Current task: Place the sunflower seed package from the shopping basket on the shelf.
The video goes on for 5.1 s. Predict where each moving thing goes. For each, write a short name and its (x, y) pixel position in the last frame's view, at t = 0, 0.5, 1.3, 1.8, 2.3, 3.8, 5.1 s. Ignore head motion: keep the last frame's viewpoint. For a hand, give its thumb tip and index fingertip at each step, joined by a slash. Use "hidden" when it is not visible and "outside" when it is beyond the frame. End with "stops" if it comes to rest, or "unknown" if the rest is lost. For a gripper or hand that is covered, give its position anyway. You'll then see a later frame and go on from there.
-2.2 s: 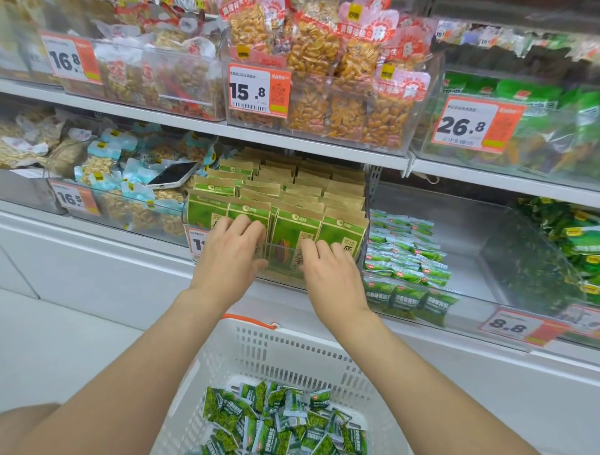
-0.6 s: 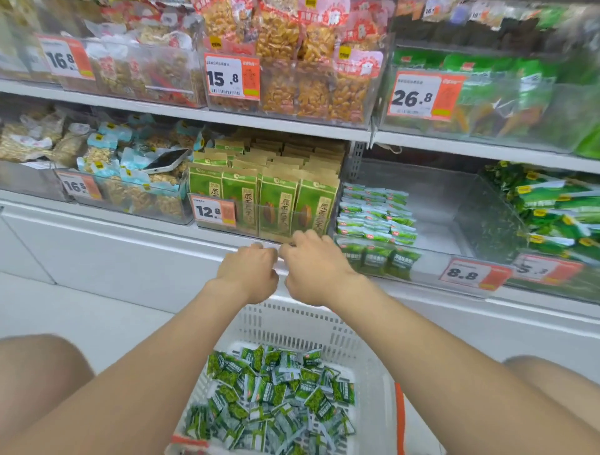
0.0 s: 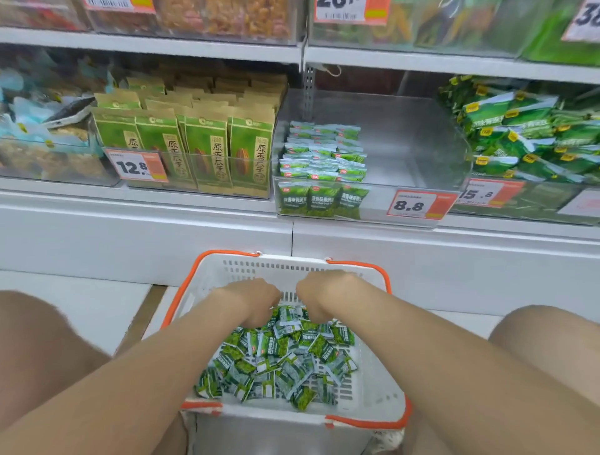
small green snack packet: hidden hidden (317, 328) (356, 231) (355, 168) (373, 159) (369, 139)
left hand: (266, 307)/(274, 302) (254, 394)/(253, 371) (318, 326)/(310, 334) (358, 224)/(349, 243) (352, 147)/(349, 163) (355, 162)/(345, 148) (340, 232)/(320, 235)
right hand: (321, 304)/(319, 306) (338, 318)/(337, 319) (355, 322)/(344, 318) (346, 249)/(356, 241) (354, 170)/(354, 154) (370, 155)/(380, 149) (360, 210)/(360, 214)

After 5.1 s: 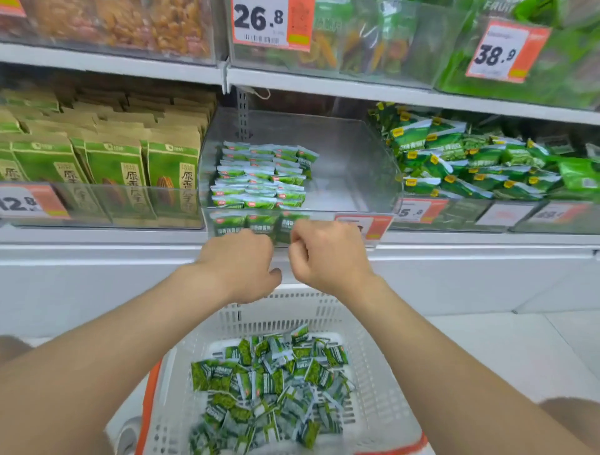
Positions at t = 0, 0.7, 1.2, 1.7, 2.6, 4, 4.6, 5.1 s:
small green snack packet: hidden hidden (253, 333) (277, 265) (312, 171) (306, 164) stops
left hand: (280, 266)/(258, 271) (230, 328)/(233, 335) (232, 312)/(251, 304) (267, 247)/(270, 246) (285, 201)/(279, 187) (270, 312)/(261, 315) (218, 351)/(223, 353) (208, 373)/(219, 360)
right hand: (299, 243)/(300, 245) (277, 358)/(254, 327) (263, 334)/(268, 336) (279, 262)/(285, 278) (317, 158)/(323, 156) (307, 329)/(297, 330) (288, 346)/(290, 350) (294, 363)/(290, 366)

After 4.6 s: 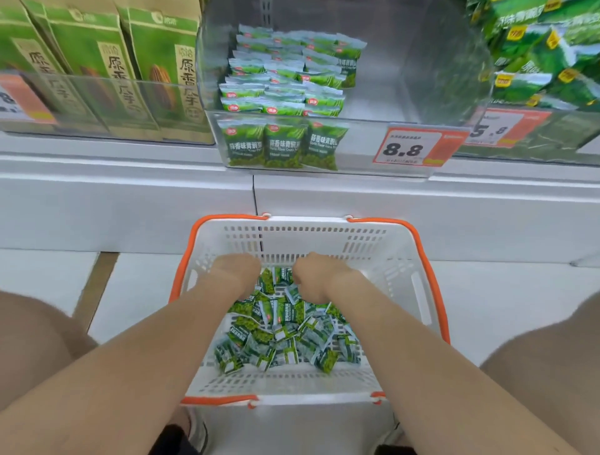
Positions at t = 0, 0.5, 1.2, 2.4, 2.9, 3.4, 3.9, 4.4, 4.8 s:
small green snack packet: hidden hidden (329, 203) (351, 79) (349, 80) stops
small green snack packet: hidden hidden hidden hidden hidden hidden hidden (287, 265) (312, 236)
left hand: (238, 278)/(244, 280) (230, 296)/(241, 285) (346, 236)/(327, 197) (305, 90)/(296, 90) (283, 74)/(268, 114) (292, 206)/(284, 211) (249, 312)/(258, 295) (288, 275)/(289, 251) (301, 244)/(300, 237)
right hand: (311, 280)/(313, 284) (316, 296)/(312, 298) (329, 208)/(330, 198) (356, 71)/(379, 35) (364, 74)/(351, 81) (327, 238)/(323, 236) (318, 296)/(317, 303) (293, 248)/(300, 267) (323, 234)/(320, 221)

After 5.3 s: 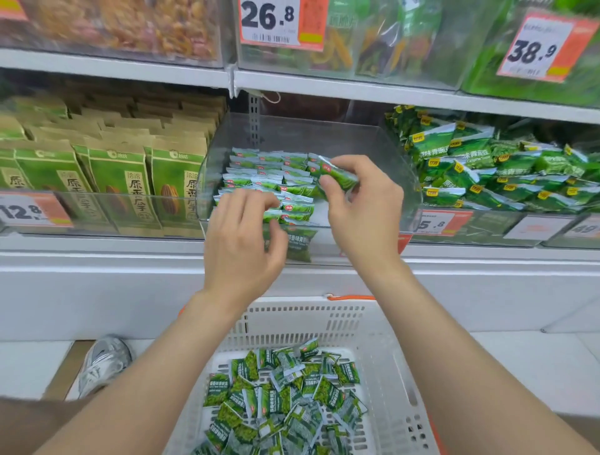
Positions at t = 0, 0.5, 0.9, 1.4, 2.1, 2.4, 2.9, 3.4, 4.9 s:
small green snack packet: (335, 175) (321, 187) (319, 188) (321, 182) (321, 182) (321, 182) (321, 182) (321, 182) hidden
small green snack packet: hidden hidden hidden hidden hidden hidden (277, 333) (298, 278) hidden
left hand: (269, 221)/(272, 208) (292, 204)/(289, 194) (292, 199)/(290, 196) (289, 238)/(286, 235) (216, 423)/(242, 383) (226, 417)/(228, 414) (269, 348)/(266, 327) (282, 296)/(277, 295) (275, 223)/(274, 220)
right hand: (328, 177)/(333, 166) (316, 180)/(328, 168) (325, 188)/(327, 166) (336, 191)/(339, 201) (307, 394)/(314, 399) (305, 393)/(309, 401) (283, 350)/(290, 337) (304, 273)/(302, 279) (337, 182)/(335, 183)

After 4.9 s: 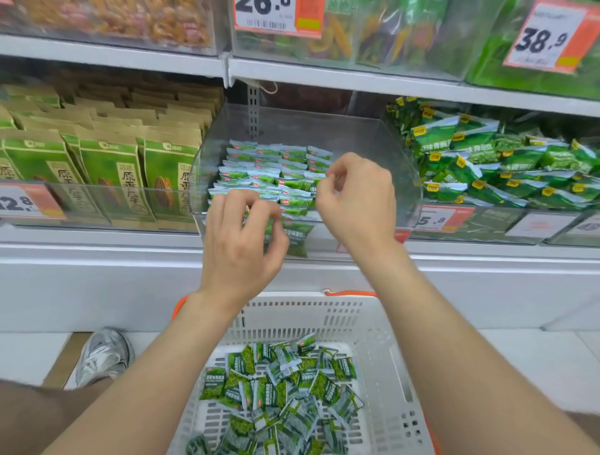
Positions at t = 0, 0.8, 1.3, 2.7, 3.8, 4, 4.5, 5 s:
small green snack packet: hidden hidden (264, 387) (320, 197) (320, 190) stops
left hand: (270, 218)/(269, 215) (255, 414)/(271, 381) (249, 398)/(265, 394) (271, 204)/(274, 212) (282, 341)/(286, 331) (257, 403)/(257, 407) (231, 448)/(239, 438) (272, 365)/(275, 363)
right hand: (335, 176)/(333, 178) (317, 396)/(308, 392) (323, 393)/(313, 388) (308, 205)/(330, 191) (315, 348)/(307, 345) (317, 389)/(312, 382) (319, 396)/(312, 394) (280, 388)/(278, 364)

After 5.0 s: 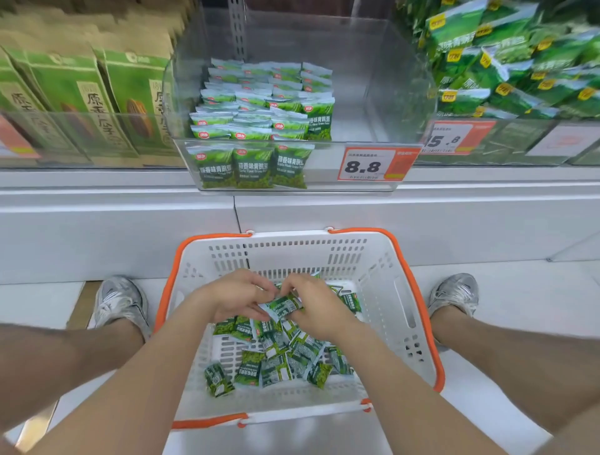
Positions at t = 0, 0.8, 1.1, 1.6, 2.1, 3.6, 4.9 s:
small green snack packet: (282, 306) (317, 158) (342, 71) (320, 132) stops
small green snack packet: hidden hidden hidden hidden hidden (276, 268) (331, 154)
left hand: (276, 297)/(280, 296) (271, 125)/(285, 138) (281, 121)/(280, 122) (281, 121)/(277, 132) (282, 172)/(276, 174) (279, 272)/(280, 267) (264, 165)/(266, 146)
right hand: (285, 318)/(283, 297) (314, 157)/(316, 152) (331, 82)/(360, 92) (305, 132)/(339, 113) (330, 129)/(327, 123) (275, 285)/(273, 253) (320, 142)/(343, 122)

